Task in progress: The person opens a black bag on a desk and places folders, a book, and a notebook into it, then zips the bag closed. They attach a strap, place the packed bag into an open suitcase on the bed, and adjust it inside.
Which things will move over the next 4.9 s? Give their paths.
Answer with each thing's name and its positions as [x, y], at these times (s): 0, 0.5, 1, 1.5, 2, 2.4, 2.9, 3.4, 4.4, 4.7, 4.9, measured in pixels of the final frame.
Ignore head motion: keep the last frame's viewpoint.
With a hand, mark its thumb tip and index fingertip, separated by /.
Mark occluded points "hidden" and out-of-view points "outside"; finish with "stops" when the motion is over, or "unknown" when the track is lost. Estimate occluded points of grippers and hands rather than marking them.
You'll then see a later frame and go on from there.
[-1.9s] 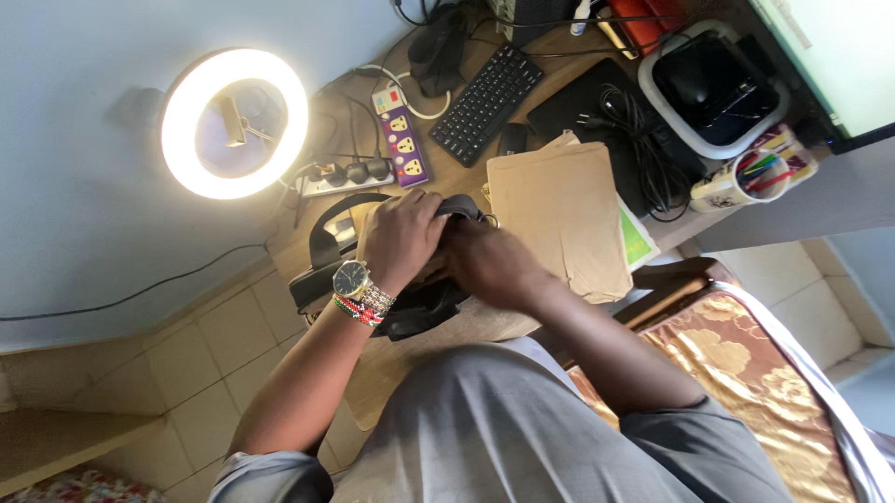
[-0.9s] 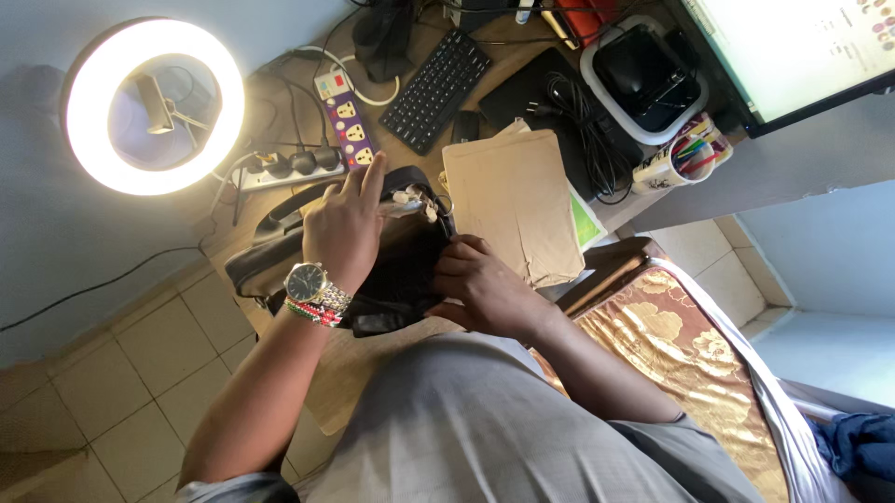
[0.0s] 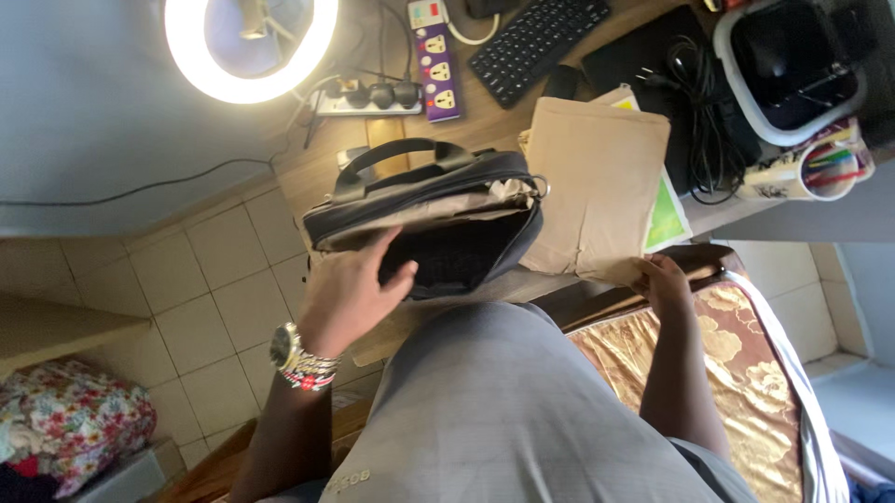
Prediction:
black laptop bag: [424, 224] [413, 205] [411, 213] [402, 210] [417, 217] [426, 215] [410, 208] [415, 194] [426, 153] stops
brown paper envelope: [593, 190] [617, 215] [649, 214] [616, 108] [412, 182] [380, 193] [401, 195] [414, 186] [398, 159] stops
green and yellow book: [664, 212] [664, 212] [664, 212] [664, 212] [664, 212] [664, 212] [664, 212] [664, 212] [617, 180] [624, 183] [631, 184]
left hand: [404, 282]/[386, 240] [406, 271]/[402, 227] [410, 266]/[386, 229] [407, 266]/[385, 232] [413, 267]/[392, 229] [411, 251]/[387, 230] [414, 248]/[397, 225] [420, 241]/[401, 227] [441, 235]/[429, 212] stops
right hand: [634, 250]/[637, 253] [654, 261]/[647, 255] [687, 270]/[691, 264] [780, 135]/[777, 133] [471, 145]/[385, 150] [384, 140]/[373, 157] [427, 201]/[430, 200] [474, 200]/[471, 189] [641, 236]/[650, 244] [653, 239]/[670, 247] [664, 237]/[663, 234]

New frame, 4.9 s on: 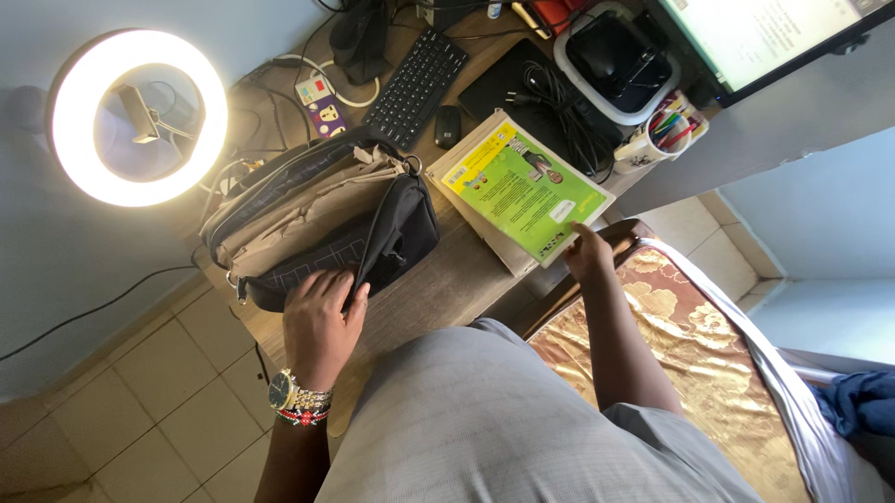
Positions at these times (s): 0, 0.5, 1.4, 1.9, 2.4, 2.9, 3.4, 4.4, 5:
black laptop bag: [324, 224] [322, 229] [300, 240] [300, 240] [299, 280] [327, 310] [331, 294] [335, 281] [332, 271]
green and yellow book: [524, 187] [543, 182] [401, 234] [404, 267] [515, 132] [388, 165] [306, 277] [333, 280] [330, 273]
left hand: [365, 285]/[352, 273] [395, 297]/[352, 242] [381, 283]/[386, 281] [354, 298]/[362, 281] [321, 306]/[301, 286] [358, 317]/[323, 307] [359, 312]/[323, 309] [373, 314]/[346, 291] [372, 308]/[351, 282]
right hand: [570, 220]/[569, 219] [591, 183]/[589, 157] [463, 173]/[449, 150] [447, 256]/[433, 248] [514, 155]/[505, 143] [405, 195]/[386, 170] [368, 265]/[359, 257] [378, 267]/[376, 264] [365, 269]/[358, 264]

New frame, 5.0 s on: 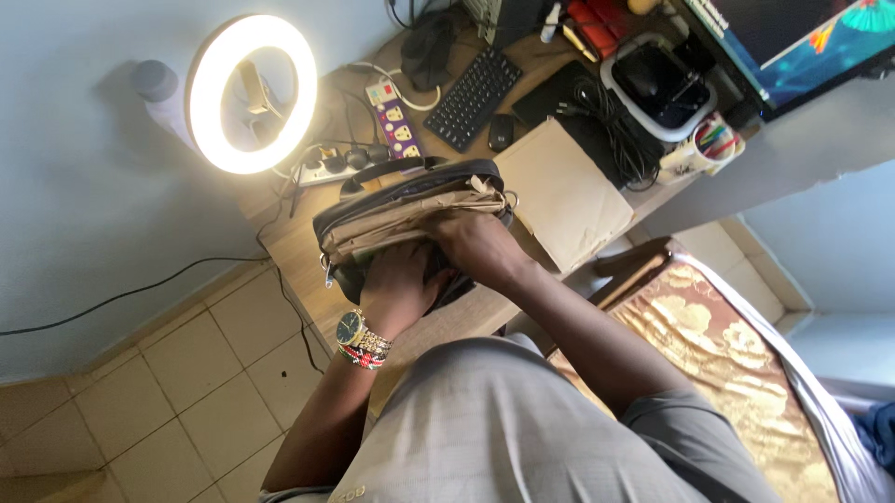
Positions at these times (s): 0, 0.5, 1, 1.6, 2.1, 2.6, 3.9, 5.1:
black laptop bag: [413, 235] [410, 215] [421, 187] [429, 180] [427, 182] [427, 180] [397, 202] [393, 233]
green and yellow book: [399, 242] [390, 235] [383, 204] stops
thick brown paper folder: [559, 196] [559, 196] [559, 196] [559, 196] [695, 118] [688, 100] [647, 72] [392, 207]
left hand: [448, 272]/[429, 247] [439, 263]/[429, 242] [452, 247]/[442, 230] [454, 231]/[436, 228] [442, 228]/[425, 233] [450, 232]/[431, 236] [446, 251]/[423, 210] [421, 265]/[422, 255]
right hand: [441, 237]/[432, 234] [450, 232]/[444, 220] [602, 239]/[601, 235] [586, 230]/[587, 236] [589, 230]/[591, 236] [594, 231]/[587, 229] [686, 205]/[686, 189] [498, 138]/[419, 141]

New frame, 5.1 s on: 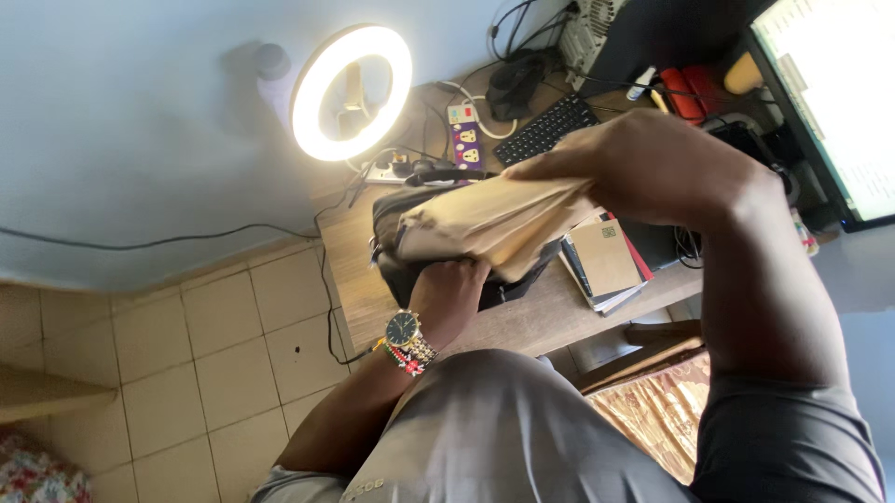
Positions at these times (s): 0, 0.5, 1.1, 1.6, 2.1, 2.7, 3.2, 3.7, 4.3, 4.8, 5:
black laptop bag: [454, 245] [460, 254] [484, 270] [492, 265] [451, 257] [469, 259] [460, 254] [454, 256] [456, 247] [458, 253] [456, 243]
thick brown paper folder: [489, 221] [437, 252] [457, 238] [491, 211] [532, 160] [543, 189] [535, 170] [491, 181] [486, 203] [482, 214] [444, 235]
left hand: [472, 281]/[475, 273] [488, 282]/[498, 269] [485, 279]/[470, 265] [490, 291]/[479, 264] [465, 313]/[435, 255] [466, 281]/[440, 227] [456, 269]/[433, 232] [454, 275]/[433, 251] [453, 279]/[434, 243] [455, 292]/[442, 264] [459, 290]/[445, 256]
right hand: [594, 189]/[520, 171] [482, 235]/[473, 235] [498, 209]/[483, 219] [583, 167]/[513, 158] [702, 163]/[640, 102] [691, 178]/[647, 136] [672, 176]/[650, 132] [636, 163]/[597, 135] [566, 175]/[509, 152] [539, 191]/[496, 180] [462, 235]/[460, 232]

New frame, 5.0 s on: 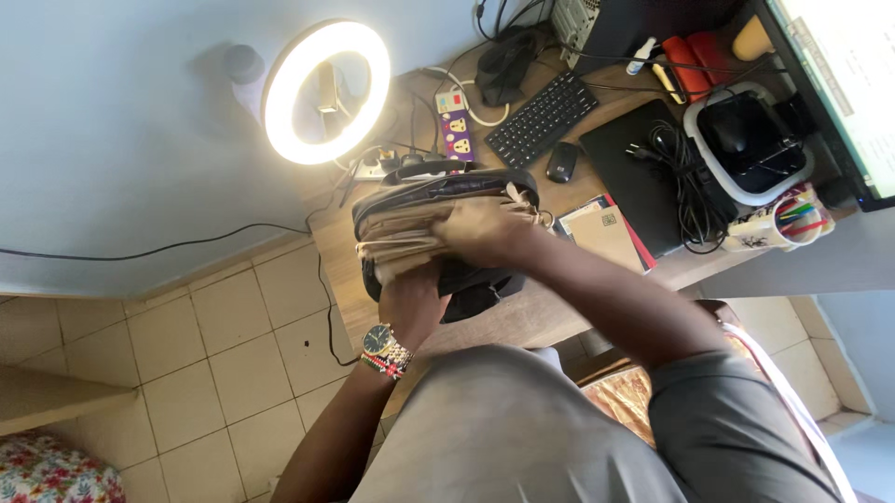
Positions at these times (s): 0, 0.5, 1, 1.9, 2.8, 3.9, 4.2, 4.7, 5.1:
black laptop bag: [447, 245] [450, 239] [448, 226] [489, 209] [490, 241] [479, 239] [478, 244] [490, 243] [498, 249]
thick brown paper folder: [434, 238] [443, 233] [484, 229] stops
left hand: [454, 291]/[437, 258] [450, 297]/[442, 277] [447, 291]/[446, 254] [459, 272]/[449, 263] [456, 260]/[452, 255] [375, 276]/[367, 268] [390, 286]/[384, 286] [378, 264]/[381, 276] [464, 288]/[442, 213]
right hand: [451, 237]/[450, 233] [462, 240]/[457, 239] [699, 489]/[647, 479] [505, 285]/[501, 248] [569, 264]/[578, 233] [530, 255]/[539, 222] [531, 265]/[543, 227] [604, 246]/[595, 231] [598, 254]/[583, 231]

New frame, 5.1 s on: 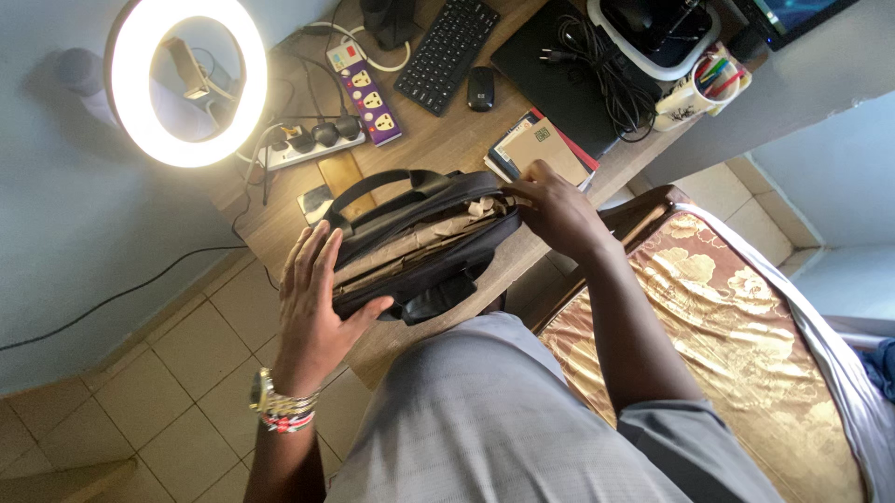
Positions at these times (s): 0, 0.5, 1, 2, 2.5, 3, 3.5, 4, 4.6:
black laptop bag: [415, 245] [397, 251] [396, 244] [420, 220] [401, 259] [398, 261] [392, 260] [390, 252] [380, 253]
small brown notebook: [544, 151] [544, 151] [544, 151] [544, 151] [544, 151] [544, 151] [544, 151] [560, 187] [573, 135]
left hand: [389, 303]/[335, 236] [422, 264]/[385, 219] [409, 247]/[390, 223] [415, 248]/[389, 211] [409, 321]/[395, 346] [405, 306]/[370, 282] [423, 305]/[380, 266] [422, 297]/[388, 265] [415, 300]/[386, 288]
right hand: [522, 209]/[500, 191] [497, 204]/[493, 192] [490, 195]/[484, 196] [502, 213]/[491, 203] [500, 238]/[492, 220] [498, 251]/[472, 241] [565, 197]/[599, 189] [574, 193]/[583, 200] [633, 136]/[625, 128]

